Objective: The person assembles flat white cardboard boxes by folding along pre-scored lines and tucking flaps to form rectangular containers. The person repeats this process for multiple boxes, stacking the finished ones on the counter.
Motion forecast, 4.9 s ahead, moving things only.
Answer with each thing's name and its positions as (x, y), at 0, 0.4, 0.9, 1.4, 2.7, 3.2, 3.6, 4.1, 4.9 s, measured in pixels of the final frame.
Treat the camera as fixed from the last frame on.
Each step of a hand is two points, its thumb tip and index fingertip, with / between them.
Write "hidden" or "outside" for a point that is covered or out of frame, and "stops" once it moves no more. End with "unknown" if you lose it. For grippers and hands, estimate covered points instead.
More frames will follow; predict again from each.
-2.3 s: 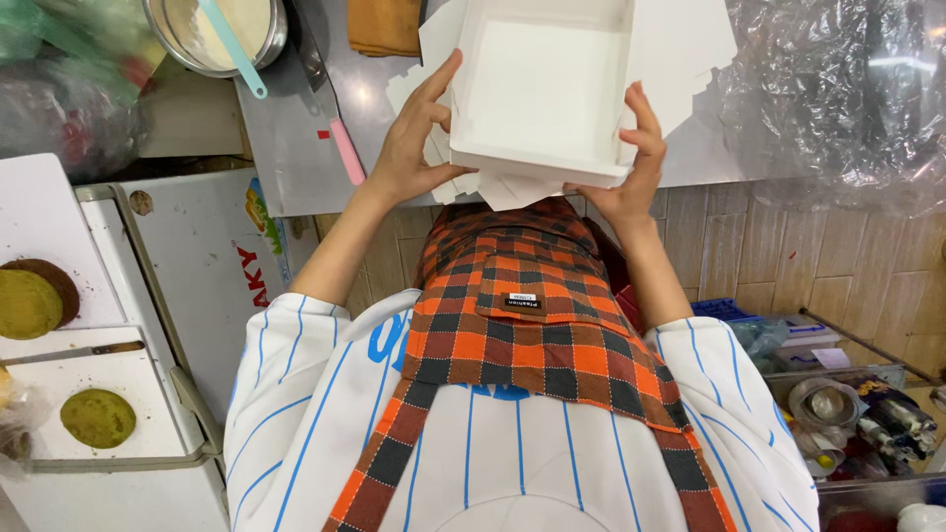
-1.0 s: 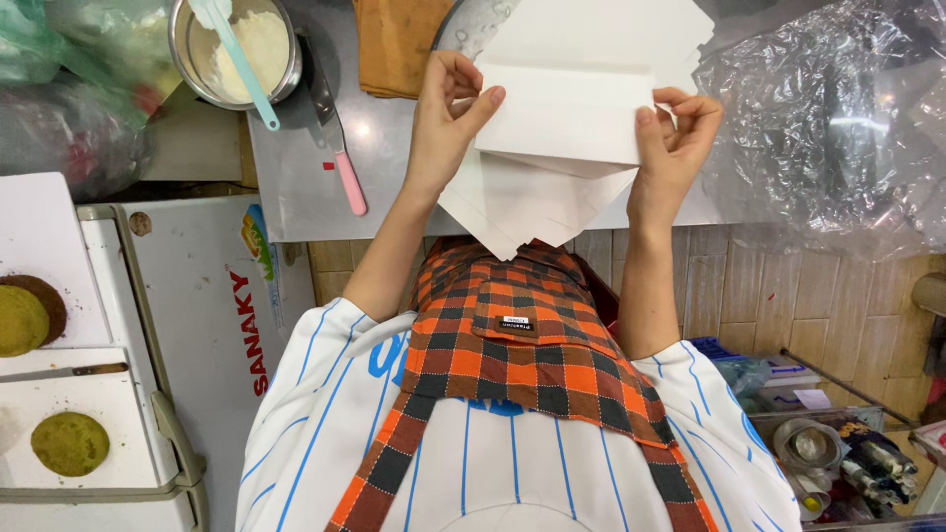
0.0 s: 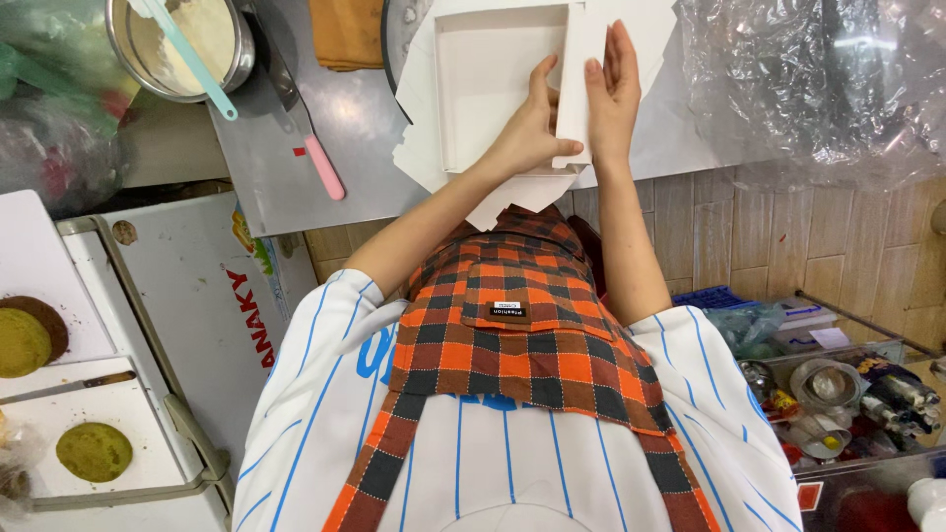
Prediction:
white cardboard box: (510, 86) (500, 100) (499, 94) (498, 95) (500, 91) (526, 52) (526, 52) (520, 64) (512, 70)
left hand: (580, 142)/(555, 56) (549, 55)/(560, 42) (542, 49)/(529, 27) (537, 78)/(553, 28) (545, 147)/(544, 101) (484, 150)/(497, 129) (460, 124)/(460, 133) (461, 133)/(458, 148) (463, 142)/(483, 131)
right hand: (590, 64)/(616, 25) (562, 69)/(584, 23) (550, 87)/(582, 18) (553, 90)/(580, 15) (574, 77)/(593, 35) (565, 140)/(576, 103) (560, 131)/(564, 125) (564, 136)/(565, 134) (557, 146)/(551, 119)

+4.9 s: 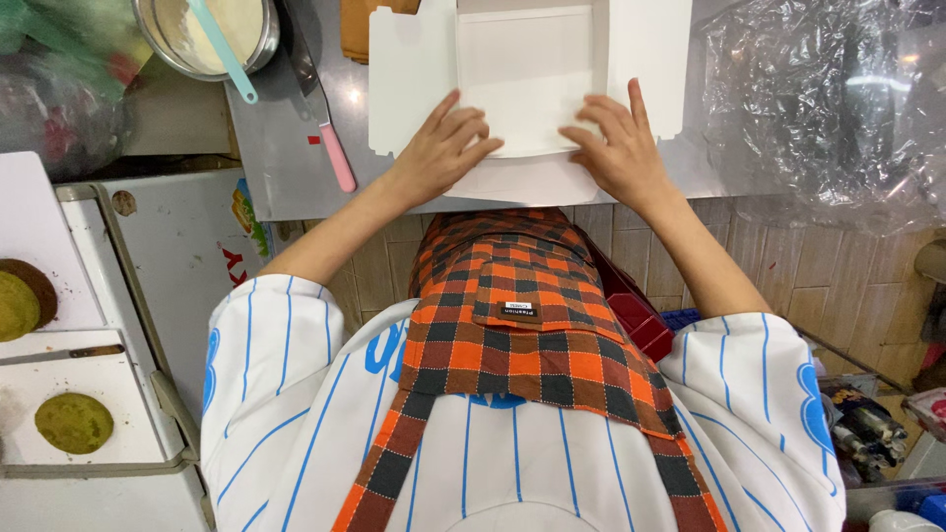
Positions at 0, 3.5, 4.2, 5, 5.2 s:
white cardboard box: (529, 77) hidden outside outside outside
white fold-up cardboard box: (529, 77) (490, 68) stops
large clear plastic bag: (828, 111) (828, 111) (928, 106) outside (895, 134)
left hand: (474, 143)/(495, 134) (608, 124)/(607, 77) outside outside outside

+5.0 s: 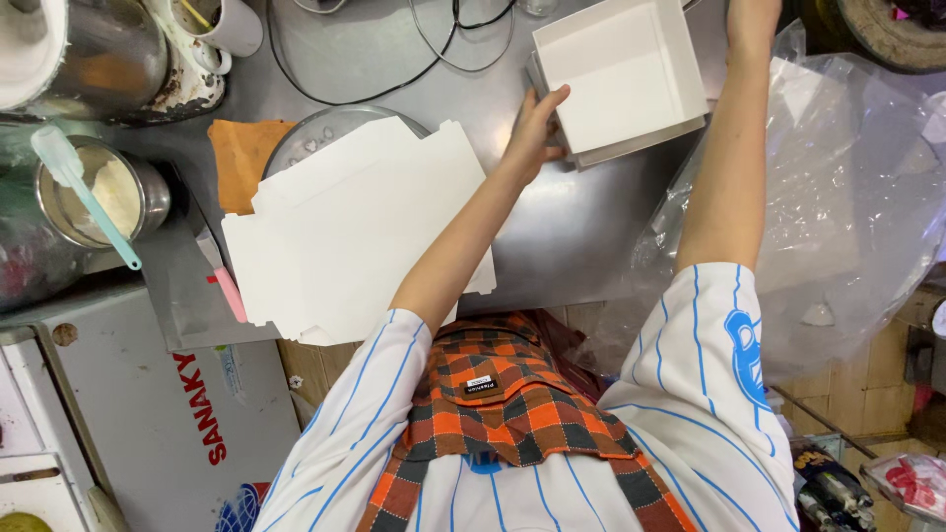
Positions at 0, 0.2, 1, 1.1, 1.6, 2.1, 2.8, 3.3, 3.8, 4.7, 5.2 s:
white fold-up cardboard box: (359, 229) (359, 229) (382, 233) (390, 231) (380, 224) (393, 214) (367, 189) (363, 179) (357, 177) (374, 201) (356, 207)
flat white cardboard blanks: (362, 233) (362, 233) (362, 233) (362, 233) (362, 233) (341, 254) hidden hidden hidden (174, 354) (174, 354)
round metal turntable: (355, 189) (355, 189) (355, 189) (355, 189) (328, 211) (307, 229) (319, 224) (319, 224) (325, 211) (289, 242) (289, 242)
large clear plastic bag: (791, 222) (654, 251) stops
left hand: (564, 93)/(535, 90) (572, 95)/(536, 89) (366, 340)/(363, 308) (356, 339)/(359, 318) (330, 277)/(319, 244) (361, 269)/(345, 242) (339, 277)/(323, 255) (308, 220)/(290, 193) (309, 224)/(305, 200) (308, 268)/(288, 241) (328, 267)/(284, 224)
right hand: outside outside (433, 347)/(395, 302) (425, 324)/(398, 302) (377, 273)/(361, 240) (371, 217)/(366, 166) (391, 269)/(364, 246) (357, 197)/(330, 178) (358, 258)/(343, 232) (380, 219)/(396, 197) (341, 264)/(333, 213)

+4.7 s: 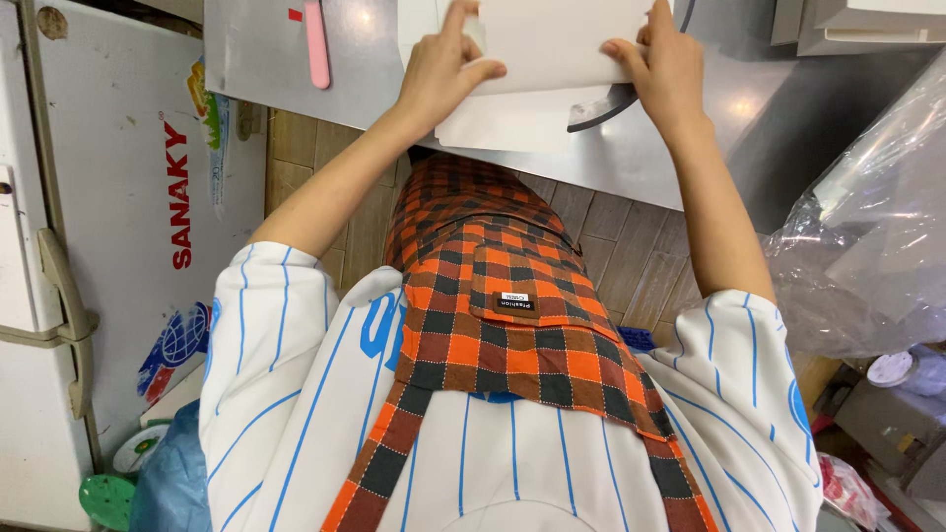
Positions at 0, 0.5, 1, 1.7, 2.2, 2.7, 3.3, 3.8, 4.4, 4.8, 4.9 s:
white fold-up cardboard box: (554, 33) (538, 28) (534, 24) outside (618, 32) (592, 38) (598, 26) (592, 2) (596, 11) (602, 12) (594, 13)
flat white cardboard blanks: (510, 96) (510, 96) (510, 96) outside (677, 80) (618, 113) (616, 123) stops
round metal turntable: (576, 30) (576, 30) (576, 30) (609, 6) outside outside (561, 2) stops
left hand: (496, 73)/(478, 26) (518, 84)/outside (515, 115)/(504, 87) outside unknown
right hand: (609, 54)/(642, 36) (544, 87)/(578, 14) (543, 112)/(552, 91) (517, 79)/outside (640, 84)/(603, 37) (645, 132)/(627, 79) (635, 97)/(640, 83) (655, 22)/outside (597, 86)/(614, 58) (602, 71)/(603, 64) (604, 47)/(611, 25)

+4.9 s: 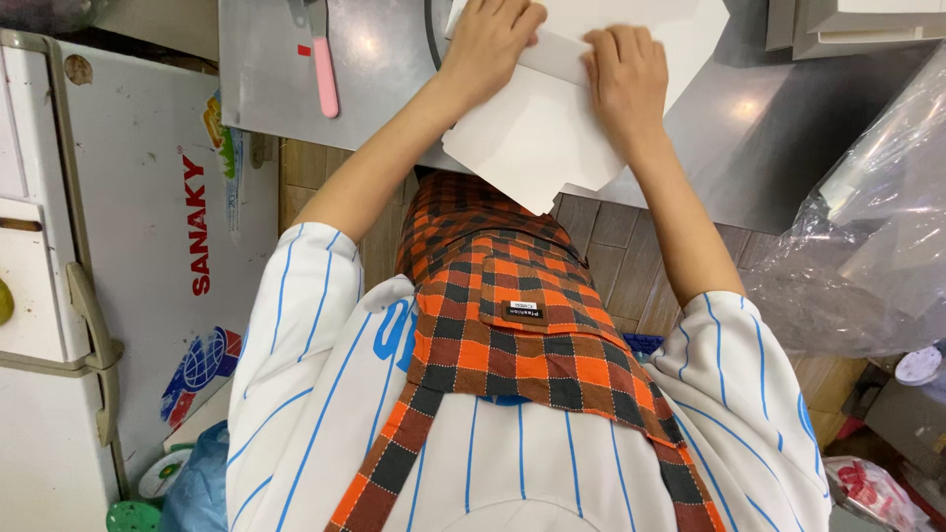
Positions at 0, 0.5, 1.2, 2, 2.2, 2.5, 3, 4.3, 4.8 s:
white fold-up cardboard box: (573, 30) (573, 20) (587, 44) (561, 33) (542, 39) (550, 38) (553, 29) (562, 14) (557, 2)
flat white cardboard blanks: (544, 111) (544, 111) (594, 62) (402, 44) stops
round metal turntable: (535, 22) (535, 22) (541, 42) (532, 31) stops
left hand: (529, 39)/(537, 19) (549, 38)/outside (491, 116)/(516, 75) (494, 117)/(485, 55) (492, 98)/(477, 49) (502, 95)/(486, 45) (473, 73)/(455, 19) outside/(451, 16) outside
right hand: (585, 60)/(590, 40) (541, 84)/(562, 18) (563, 133)/(584, 66) (609, 90)/(647, 23) (589, 125)/(616, 40) (573, 110)/(583, 76) (538, 88)/(538, 82) (487, 113)/(511, 77) (487, 96)/(519, 102)

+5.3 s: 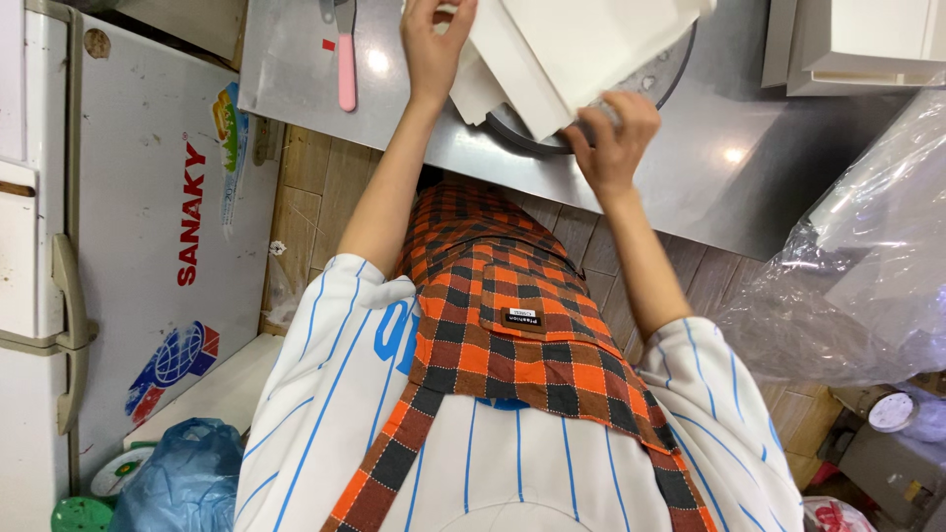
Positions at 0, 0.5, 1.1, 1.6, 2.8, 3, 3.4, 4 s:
white fold-up cardboard box: (576, 37) (549, 47) (571, 56) (588, 66) (576, 68) (576, 69) (527, 89) (518, 110)
left hand: (473, 0)/(467, 5) (499, 93)/(474, 53) (505, 112)/(490, 64) (539, 138)/(530, 92) (516, 129)/(550, 86) (530, 125)/(557, 87) (582, 164)/(596, 115) (584, 143)/(597, 95)
right hand: (560, 118)/(580, 114) (565, 136)/(602, 111) (596, 123)/(626, 105) (641, 103)/(671, 85) (658, 94)/(682, 68) (660, 93)/(683, 66) (638, 90)/(650, 60) (609, 95)/(639, 53)

